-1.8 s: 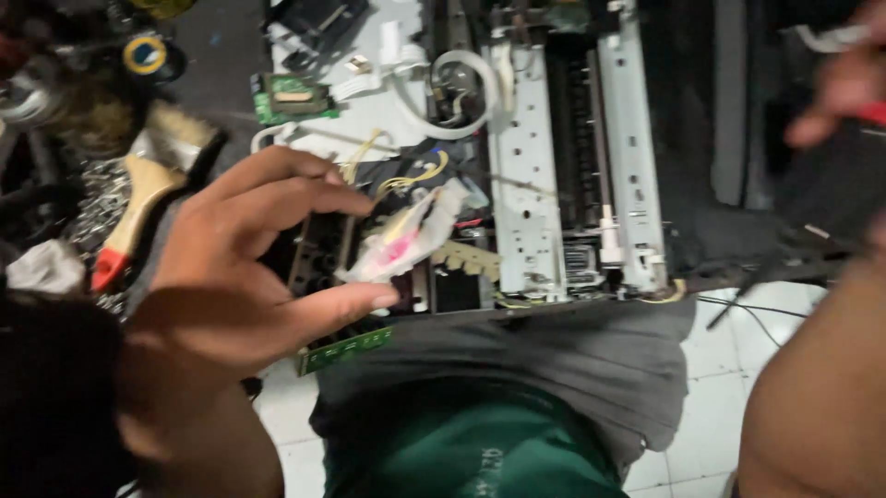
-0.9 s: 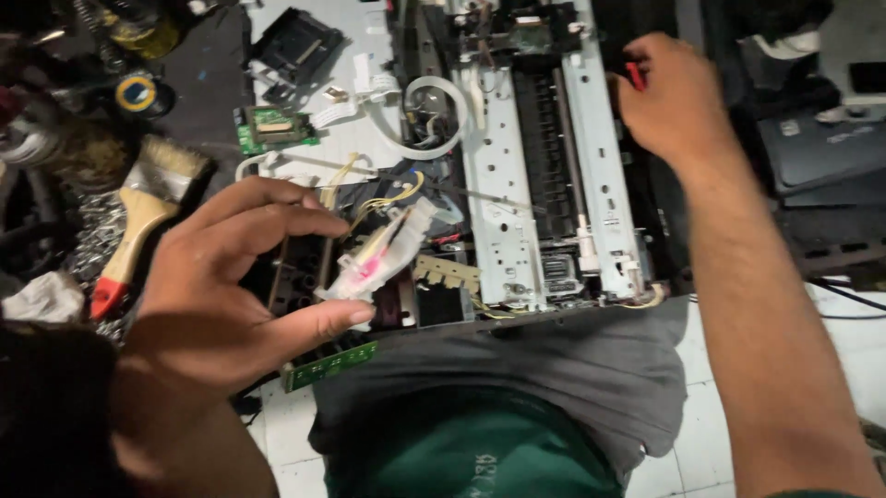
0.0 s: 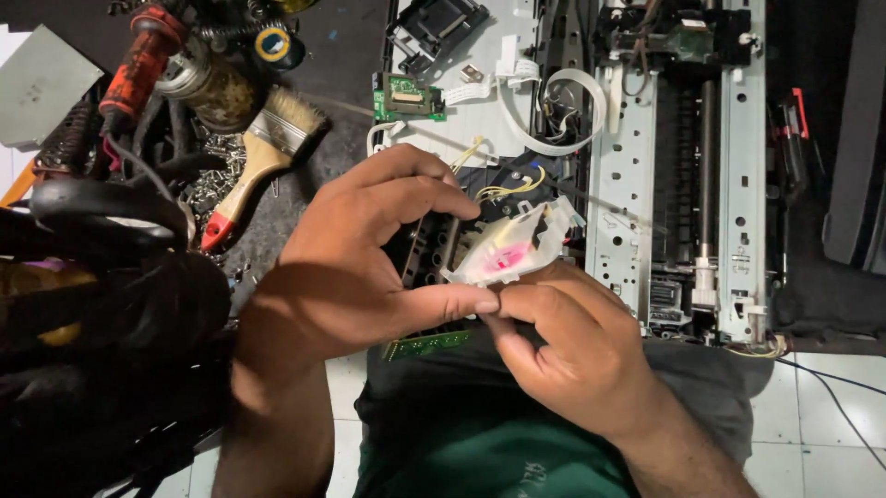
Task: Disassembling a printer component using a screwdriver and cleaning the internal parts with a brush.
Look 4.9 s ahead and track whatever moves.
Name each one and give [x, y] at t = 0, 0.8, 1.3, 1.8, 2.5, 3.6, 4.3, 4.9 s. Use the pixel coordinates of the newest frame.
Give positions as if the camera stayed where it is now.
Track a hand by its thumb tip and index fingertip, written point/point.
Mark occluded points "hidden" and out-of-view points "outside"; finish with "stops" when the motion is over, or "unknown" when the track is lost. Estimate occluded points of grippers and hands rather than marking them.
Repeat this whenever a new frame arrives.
left hand: [496, 316]/[480, 211] [488, 318]/[483, 214] [473, 311]/[490, 207] [473, 307]/[486, 204] [473, 303]/[484, 204] [473, 306]/[482, 202] [471, 302]/[480, 203] [479, 305]/[480, 202]

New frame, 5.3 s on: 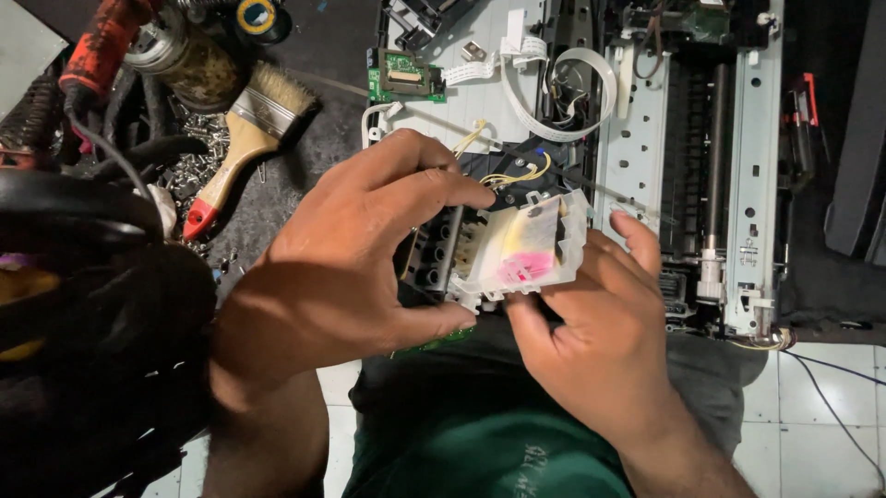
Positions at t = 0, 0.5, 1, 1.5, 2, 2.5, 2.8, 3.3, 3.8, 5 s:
black ink cartridge holder with green circuit boards: [432, 253] [432, 253] [434, 253] [431, 253] [435, 249] [462, 270] [460, 267] [442, 248] [435, 240] [430, 243]
left hand: [470, 310]/[486, 197] [482, 323]/[482, 194] [476, 313]/[487, 192] [478, 317]/[482, 203] [474, 324]/[495, 195] [481, 320]/[497, 210] [477, 322]/[491, 202] [481, 319]/[505, 186] [481, 322]/[501, 185] [483, 324]/[496, 173]
right hand: [521, 276]/[516, 286] [516, 259]/[526, 298] [505, 257]/[518, 284] [501, 279]/[521, 306] [532, 267]/[547, 292] [605, 245]/[543, 253] [591, 234]/[525, 223] [547, 279]/[593, 249] [505, 288]/[506, 295] [503, 292]/[493, 308]

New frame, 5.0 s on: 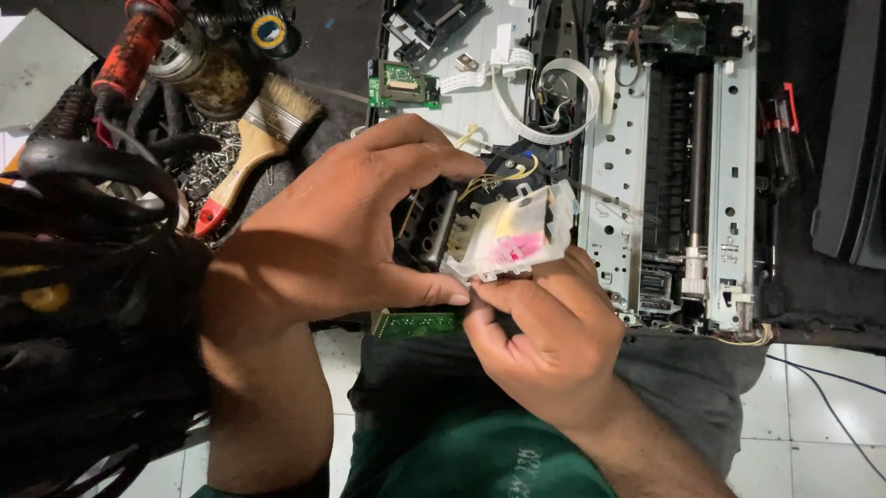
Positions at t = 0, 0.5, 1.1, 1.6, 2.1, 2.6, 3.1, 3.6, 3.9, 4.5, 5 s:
translucent plastic ink damper with pink stain: [512, 232] [513, 230] [514, 231] [514, 228] [516, 230] [519, 229] [515, 235] [530, 230] [530, 228] [523, 228] [531, 241]
left hand: [472, 305]/[485, 165] [471, 298]/[480, 160] [467, 299]/[475, 159] [460, 292]/[470, 160] [460, 293]/[471, 161] [459, 293]/[474, 162] [460, 294]/[468, 158] [463, 293]/[465, 156] [465, 288]/[467, 149] [464, 288]/[466, 152] [483, 313]/[499, 177]
right hand: [492, 277]/[482, 291] [481, 285]/[482, 289] [476, 280]/[482, 276] [567, 293]/[569, 287] [507, 262]/[544, 312] [504, 260]/[535, 314] [661, 309]/[656, 304] [542, 308]/[568, 322] [540, 309]/[550, 301] [548, 307]/[535, 274] [564, 252]/[550, 165]

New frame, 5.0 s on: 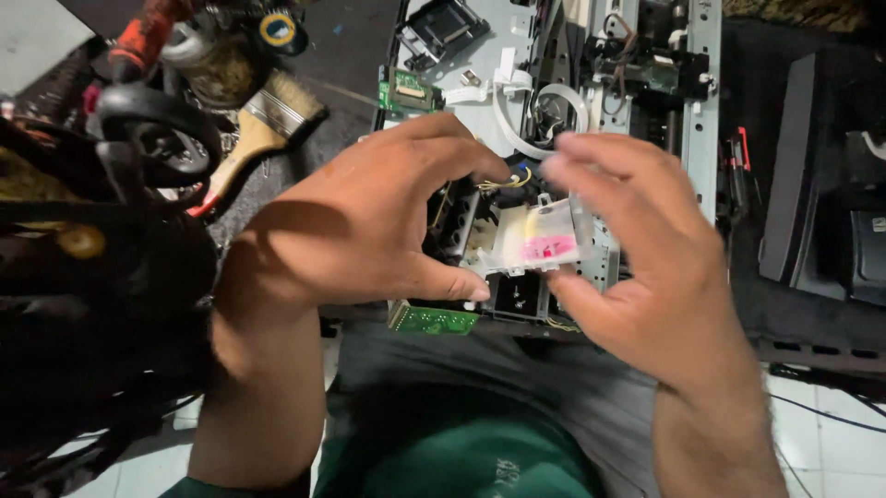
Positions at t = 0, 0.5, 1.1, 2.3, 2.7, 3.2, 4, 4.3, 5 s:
black ink cartridge holder with green circuit boards: [448, 224] [454, 227] [438, 225] [422, 214] [429, 227] [422, 216] [441, 214] [442, 212] [423, 250]
translucent plastic ink damper with pink stain: [533, 238] [534, 246] [532, 253] [539, 240] [541, 234] [546, 220] [552, 205] [553, 214] [548, 208]
left hand: [485, 303]/[506, 179] [482, 311]/[513, 185] [508, 247]/[499, 167] [462, 196]/[464, 162] [475, 219]/[473, 169] [460, 204]/[461, 169] [487, 250]/[455, 127] [477, 244]/[455, 131] [426, 286]/[422, 139]
right hand: [560, 252]/[557, 169] [547, 253]/[529, 238] [549, 257]/[533, 253] [471, 331]/[520, 255] [476, 295]/[515, 288] [486, 278]/[527, 215] [504, 266]/[572, 205] [505, 271]/[579, 208] [527, 280]/[614, 210]

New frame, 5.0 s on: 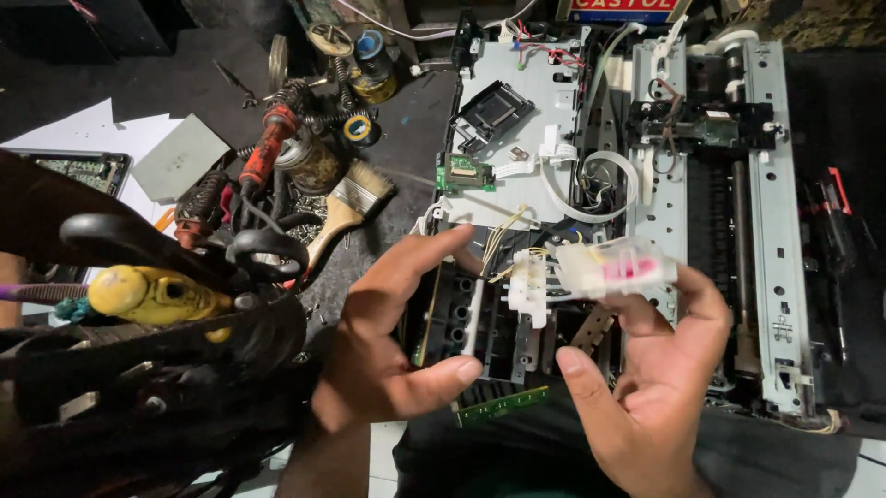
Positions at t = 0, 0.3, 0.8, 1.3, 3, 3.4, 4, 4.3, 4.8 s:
black ink cartridge holder with green circuit boards: [468, 325] [443, 345] [413, 429] [401, 401] outside [879, 326] [862, 269] [882, 283] [885, 267]
translucent plastic ink damper with pink stain: [595, 274] [581, 278] [521, 339] [504, 340] stops
wooden paintbrush with red handle tip: [341, 214] [341, 214] [341, 214] [341, 214] [341, 214] [341, 214] [339, 206] [347, 197] [323, 165]
left hand: [471, 358]/[465, 228] [428, 388]/[421, 242] [380, 488]/[401, 330] [363, 472]/[366, 278] unknown
right hand: [577, 346]/[665, 275] [561, 351]/[650, 253] [535, 384]/[582, 312] outside outside outside outside outside [762, 373]/[752, 344]

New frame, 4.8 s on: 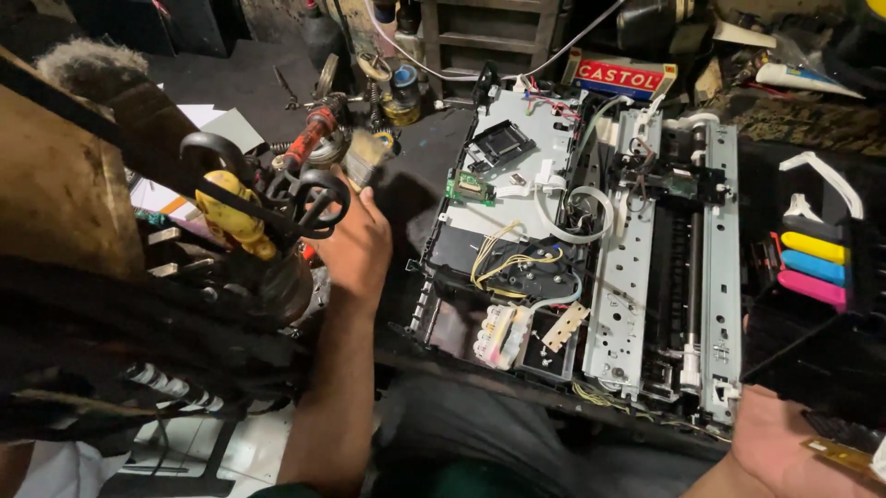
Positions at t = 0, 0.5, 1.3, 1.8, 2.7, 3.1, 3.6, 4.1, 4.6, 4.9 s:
black ink cartridge holder with green circuit boards: [824, 325] [823, 323] [840, 325] [737, 473] [641, 375] [639, 361] [601, 338] [561, 322] [511, 301] [525, 297]
wooden paintbrush with red handle tip: [357, 169] [350, 178] [424, 178] [542, 223] [686, 215] [711, 208] [721, 214] [806, 320] outside [863, 455]
left hand: [361, 189]/[332, 164] [381, 185]/[318, 167] [447, 208]/[419, 118] [600, 265]/[570, 206] [556, 297]/[603, 241] [641, 455]/[607, 266] [569, 364]/[595, 245] [512, 317]/[585, 209] [454, 301]/[535, 187] [487, 310]/[526, 220]
right hand: [719, 413]/[712, 386] outside/[845, 497] outside [627, 364]/[615, 282] [676, 460]/[677, 300] [644, 429]/[689, 311] outside/[738, 318] outside outside outside

